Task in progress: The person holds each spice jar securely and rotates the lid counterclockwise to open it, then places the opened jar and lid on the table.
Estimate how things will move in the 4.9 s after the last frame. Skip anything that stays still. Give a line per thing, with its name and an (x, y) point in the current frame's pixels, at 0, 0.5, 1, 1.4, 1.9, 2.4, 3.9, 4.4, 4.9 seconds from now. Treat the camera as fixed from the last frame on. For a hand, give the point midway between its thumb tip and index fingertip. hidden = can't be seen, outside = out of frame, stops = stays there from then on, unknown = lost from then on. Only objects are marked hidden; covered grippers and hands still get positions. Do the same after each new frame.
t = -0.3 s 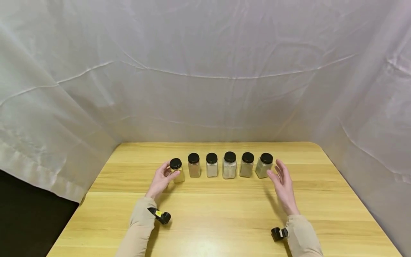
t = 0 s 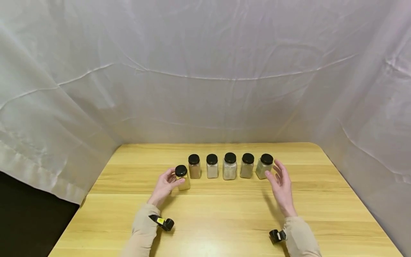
glass jar of yellow spice: (183, 180) (194, 185) (209, 191) (214, 193) stops
black lid with white liner: (181, 171) (192, 176) (208, 181) (214, 184) stops
left hand: (185, 175) (195, 180) (211, 185) (216, 187) stops
right hand: (272, 165) (257, 172) (227, 181) (213, 183) stops

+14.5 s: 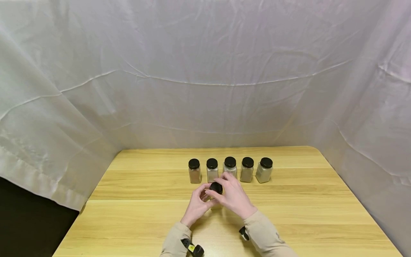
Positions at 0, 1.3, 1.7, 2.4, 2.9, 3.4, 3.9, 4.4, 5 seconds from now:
glass jar of yellow spice: (216, 198) (216, 198) (216, 198) (215, 198) (214, 198) (213, 198) (208, 197) (198, 193) (184, 186)
black lid with white liner: (216, 188) (216, 188) (216, 188) (216, 189) (215, 188) (214, 189) (212, 183) (209, 185) (200, 189)
left hand: (219, 193) (219, 193) (218, 194) (219, 193) (218, 194) (218, 192) (212, 191) (201, 187) (186, 181)
right hand: (211, 188) (211, 188) (210, 188) (211, 189) (209, 188) (210, 190) (208, 184) (205, 181) (199, 185)

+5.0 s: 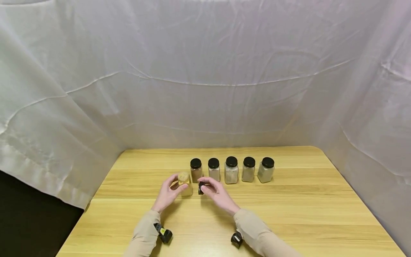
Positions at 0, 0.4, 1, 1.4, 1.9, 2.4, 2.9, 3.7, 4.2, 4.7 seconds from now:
glass jar of yellow spice: (186, 186) (181, 181) (176, 175) (176, 172) stops
black lid with white liner: (202, 188) (195, 193) (186, 194) (180, 192) (177, 189) stops
left hand: (188, 180) (182, 176) (178, 169) (177, 166) (170, 165) (164, 165) (162, 166) (169, 173) (187, 170) (195, 165)
right hand: (201, 184) (196, 190) (187, 192) (179, 191) (175, 189) (174, 188) (176, 188) (195, 191) (214, 192) (228, 191)

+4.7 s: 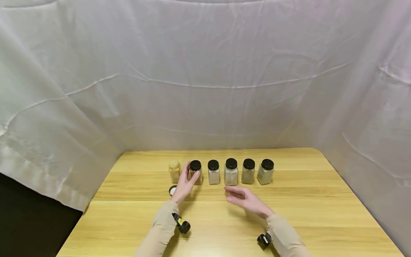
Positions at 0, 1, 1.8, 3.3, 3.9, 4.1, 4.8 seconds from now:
glass jar of brown spice: (196, 175) (202, 183) (217, 196) stops
black screw lid: (195, 165) (201, 174) (217, 185) stops
left hand: (195, 167) (203, 177) (220, 191) stops
right hand: (228, 192) (232, 190) (217, 186) stops

